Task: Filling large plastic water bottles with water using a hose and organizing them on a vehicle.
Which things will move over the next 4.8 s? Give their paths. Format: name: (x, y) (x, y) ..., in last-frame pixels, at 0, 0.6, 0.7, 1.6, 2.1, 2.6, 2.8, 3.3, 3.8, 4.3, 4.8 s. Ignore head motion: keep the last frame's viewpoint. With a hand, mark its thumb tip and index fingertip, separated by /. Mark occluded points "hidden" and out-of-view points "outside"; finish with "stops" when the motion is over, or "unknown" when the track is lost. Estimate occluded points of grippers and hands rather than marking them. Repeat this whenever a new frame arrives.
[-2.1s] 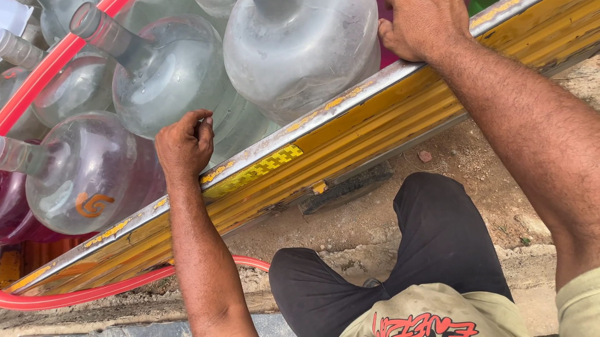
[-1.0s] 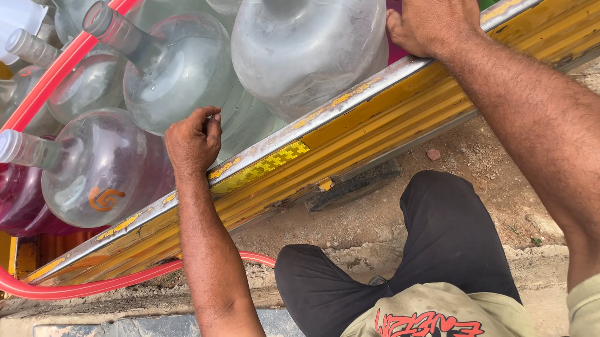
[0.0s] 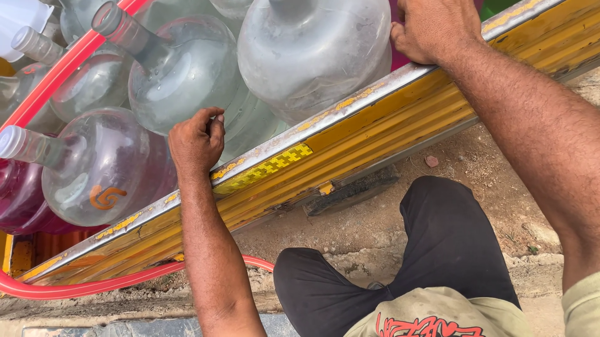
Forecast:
right hand: (391, 32)/(406, 21) (391, 30)/(407, 22) (391, 29)/(407, 22) (394, 28)/(411, 25) (393, 27)/(410, 25) (399, 21)/(413, 28) (395, 17)/(410, 22) (392, 29)/(393, 4) (391, 29)/(394, 9) stops

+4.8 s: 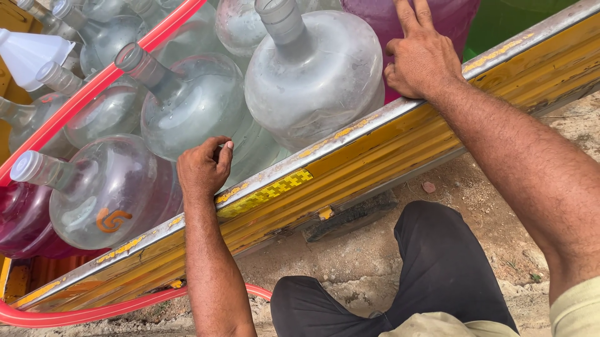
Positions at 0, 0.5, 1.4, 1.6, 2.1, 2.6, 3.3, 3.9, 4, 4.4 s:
left hand: (230, 143)/(226, 142) (231, 142)/(228, 142) (231, 141)/(228, 142) (230, 142)/(228, 142) (232, 141)/(229, 141) (184, 154)/(225, 124) (252, 157)/(245, 155) (251, 154)/(252, 141) (254, 152)/(253, 143) (252, 155)/(247, 151)

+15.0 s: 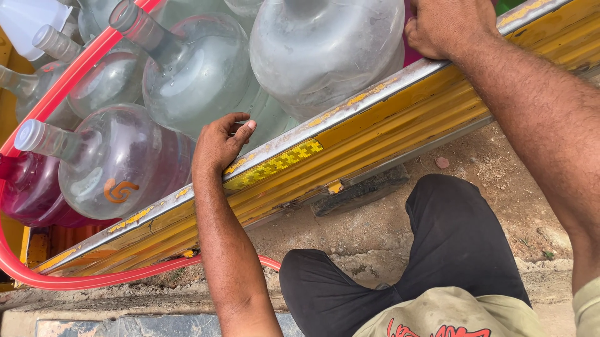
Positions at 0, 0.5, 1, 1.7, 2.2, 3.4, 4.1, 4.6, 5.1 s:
right hand: (411, 26)/(421, 20) (407, 26)/(427, 17) (407, 27)/(431, 19) (403, 23)/(428, 10) (402, 26)/(429, 27) (402, 32)/(420, 18) stops

